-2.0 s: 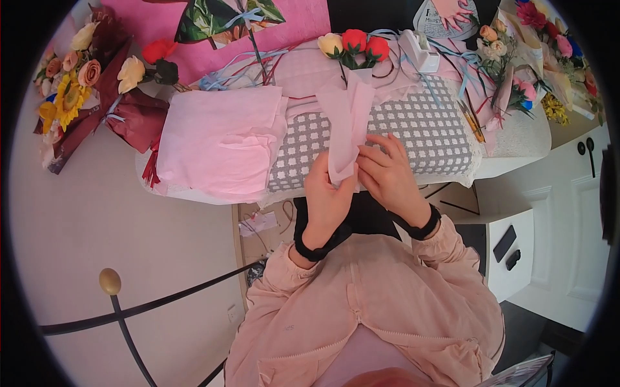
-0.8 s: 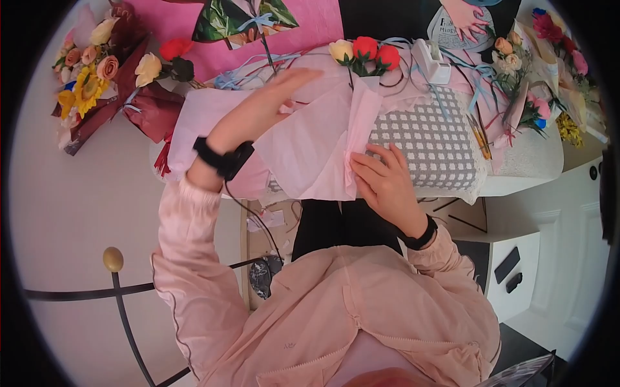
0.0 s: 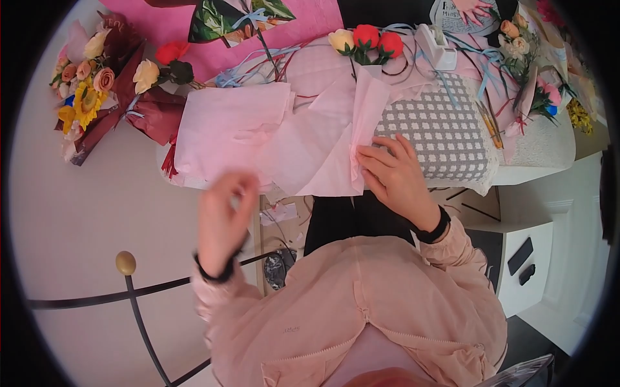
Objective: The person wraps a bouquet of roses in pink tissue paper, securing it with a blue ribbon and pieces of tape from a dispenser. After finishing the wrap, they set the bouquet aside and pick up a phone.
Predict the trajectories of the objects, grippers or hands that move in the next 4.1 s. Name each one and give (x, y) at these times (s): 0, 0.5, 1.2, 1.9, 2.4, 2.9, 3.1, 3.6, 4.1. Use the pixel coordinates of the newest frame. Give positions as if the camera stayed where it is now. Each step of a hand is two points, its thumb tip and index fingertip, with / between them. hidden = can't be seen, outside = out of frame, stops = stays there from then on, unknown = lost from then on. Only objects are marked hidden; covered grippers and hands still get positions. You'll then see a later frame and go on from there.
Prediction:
rose bouquet in pink tissue paper: (362, 109) (358, 113) (367, 109) (359, 104) (352, 102) (356, 103) (355, 103) (357, 105) (358, 107)
left hand: (251, 188)/(252, 179) (343, 170)/(338, 158) (359, 174)/(352, 166) (361, 180)/(359, 172) (360, 182)/(356, 176) (353, 180)/(348, 175) (351, 180)/(344, 176) (354, 182)/(350, 174) (354, 186)/(352, 175)
right hand: (369, 173)/(364, 158) (366, 170)/(362, 159) (373, 170)/(367, 162) (384, 125)/(368, 125) (379, 120)/(371, 118) (360, 113)/(358, 110) (357, 113)/(355, 111) (358, 116)/(355, 112) (368, 113)/(364, 113)

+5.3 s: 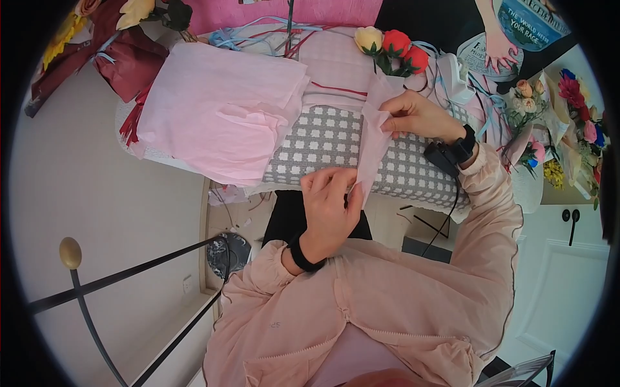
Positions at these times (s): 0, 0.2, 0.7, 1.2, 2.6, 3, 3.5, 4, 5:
rose bouquet in pink tissue paper: (380, 110) (378, 109) (383, 111) (380, 110) (382, 109) (382, 109) (381, 110) (387, 109) (386, 136)
left hand: (361, 185)/(357, 179) (357, 181)/(356, 175) (352, 181)/(359, 172) (362, 189)/(362, 180) (358, 181)/(364, 176) (361, 178)/(359, 176) (367, 183)/(366, 171) (367, 181)/(369, 172) (356, 217)/(358, 205)
right hand: (383, 131)/(380, 131) (381, 128)/(378, 129) (384, 123)/(376, 126) (392, 131)/(385, 131) (389, 123)/(387, 127) (378, 121)/(388, 128) (374, 122)/(383, 123) (433, 170)/(426, 172) (371, 193)/(357, 200)

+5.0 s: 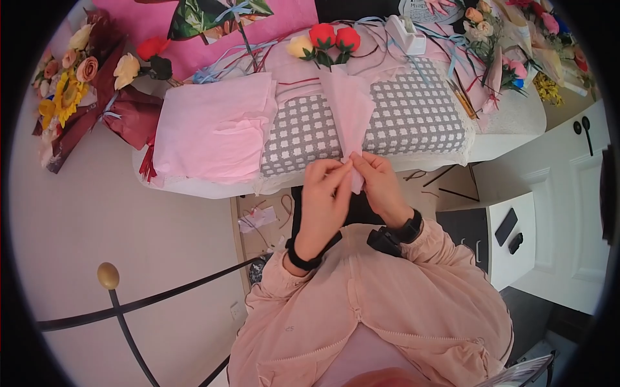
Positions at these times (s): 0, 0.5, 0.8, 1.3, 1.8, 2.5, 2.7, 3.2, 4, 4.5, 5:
rose bouquet in pink tissue paper: (345, 99) (346, 89) (329, 100) (336, 84) (346, 90) (322, 68) (316, 71) (340, 71) (337, 64) (328, 70) (346, 66)
left hand: (345, 176)/(342, 164) (353, 173)/(357, 162) (359, 185)/(365, 174) (355, 172)/(360, 166) (357, 182)/(366, 173) (353, 152)/(360, 149) (351, 153)/(356, 148) (345, 157)/(357, 148) (351, 165)/(358, 165) (353, 165)/(359, 167) (351, 174)/(360, 175)
right hand: (355, 153)/(345, 164) (357, 178)/(348, 181) (363, 196)/(352, 200) (357, 181)/(358, 174) (363, 183)/(356, 169) (350, 181)/(366, 157) (353, 170)/(362, 156) (358, 166)/(350, 165) (350, 174)/(340, 174) (350, 175)/(343, 179) (357, 173)/(344, 188)

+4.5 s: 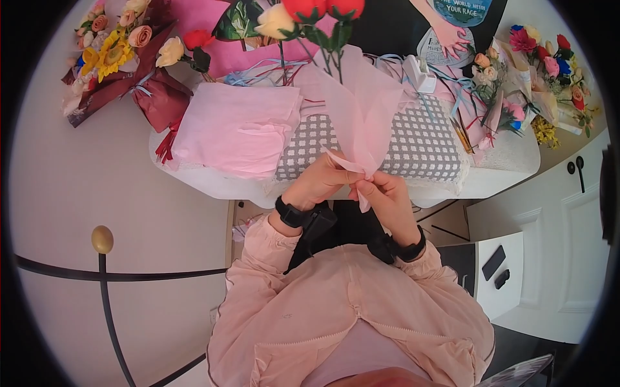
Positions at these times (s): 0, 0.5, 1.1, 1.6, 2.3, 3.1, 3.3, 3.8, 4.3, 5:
rose bouquet in pink tissue paper: (355, 92) (369, 91) (364, 88) (370, 83) (361, 89) (384, 38) (375, 33) (368, 41) (391, 39) (373, 53)
left hand: (363, 172)/(367, 176) (361, 178)/(367, 182) (363, 119)/(344, 112) (326, 111)/(307, 94) (304, 96)/(341, 70) (341, 116)/(345, 96) (357, 111)/(366, 112) (356, 108)/(361, 114) (368, 131)/(366, 115) (364, 130)/(372, 129)
right hand: (359, 182)/(351, 186) (365, 180)/(353, 192) (357, 167)/(347, 179) (362, 159)/(351, 169) (356, 173)/(347, 180) (371, 115)/(360, 124) (363, 111)/(360, 125) (361, 117)/(358, 132) (378, 100)/(368, 113) (368, 135)/(364, 149)

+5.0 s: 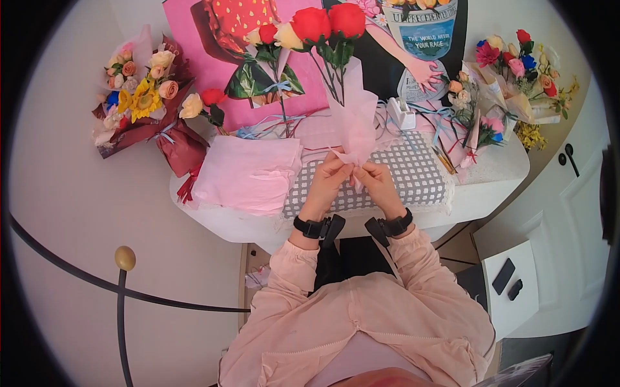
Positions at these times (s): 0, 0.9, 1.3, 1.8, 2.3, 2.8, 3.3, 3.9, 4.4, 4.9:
rose bouquet in pink tissue paper: (351, 103) (345, 105) (344, 98) (339, 100) (334, 105) (332, 114) (330, 123) (340, 114) (333, 122) (333, 129)
left hand: (351, 166)/(358, 165) (349, 164)/(357, 166) (346, 163)/(354, 169) (356, 151)/(352, 134) (355, 145)/(353, 130) (346, 129)/(349, 119) (335, 113)/(337, 98) (367, 171)/(372, 166) (346, 124)/(354, 124) (330, 99)/(339, 92)
right hand: (355, 170)/(353, 182) (353, 169)/(347, 180) (353, 165)/(346, 177) (347, 167)/(344, 173) (345, 179)/(342, 186) (348, 191)/(346, 198) (349, 200)/(346, 207) (351, 185)/(345, 192) (352, 199)/(346, 207) (351, 205)/(346, 214)

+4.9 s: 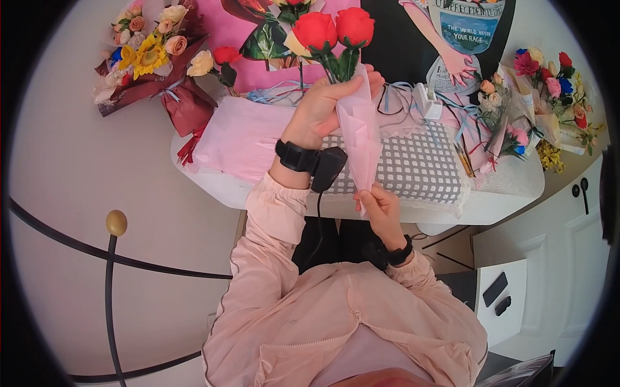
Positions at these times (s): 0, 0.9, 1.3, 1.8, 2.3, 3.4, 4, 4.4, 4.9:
rose bouquet in pink tissue paper: (356, 106) (373, 68) (373, 71) (375, 77) (376, 84) (377, 89) (379, 95) (370, 93) (381, 99)
left hand: (359, 72)/(369, 66) (365, 137)/(371, 143) (366, 141)/(371, 146) (371, 137)/(374, 142) (367, 143)/(374, 146) (367, 159)/(373, 162) (369, 160)/(378, 166) (361, 157)/(372, 159) (366, 166)/(378, 170)
right hand: (363, 192)/(355, 200) (369, 144)/(363, 157) (368, 145)/(363, 159) (367, 149)/(363, 156) (372, 150)/(359, 159) (369, 163)/(360, 168) (369, 161)/(364, 156) (362, 161)/(358, 150) (369, 160)/(365, 166)

